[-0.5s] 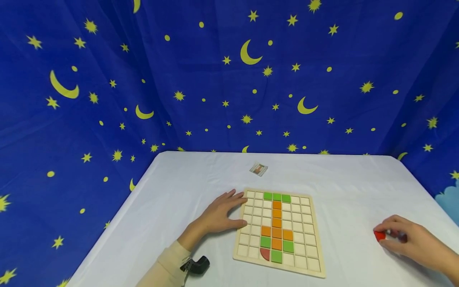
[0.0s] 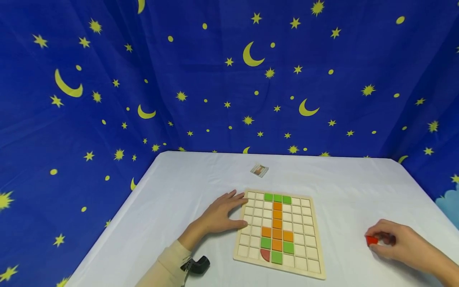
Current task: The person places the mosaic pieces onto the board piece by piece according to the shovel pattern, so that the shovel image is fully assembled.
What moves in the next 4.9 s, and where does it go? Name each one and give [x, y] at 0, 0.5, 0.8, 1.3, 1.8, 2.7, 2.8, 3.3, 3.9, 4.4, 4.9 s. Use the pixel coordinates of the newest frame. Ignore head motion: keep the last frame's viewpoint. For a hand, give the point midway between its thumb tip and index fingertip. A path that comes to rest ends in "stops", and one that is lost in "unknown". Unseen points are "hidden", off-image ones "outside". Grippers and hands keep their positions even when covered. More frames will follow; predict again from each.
red quarter-circle mosaic piece: [372, 241] [354, 235] [341, 233] [322, 228] [312, 231] [297, 240] [295, 242] [290, 250] [288, 257] stops
right hand: [366, 243] [350, 239] [337, 237] [318, 232] [307, 234] [291, 243] [290, 245] [284, 253] [283, 260] stops

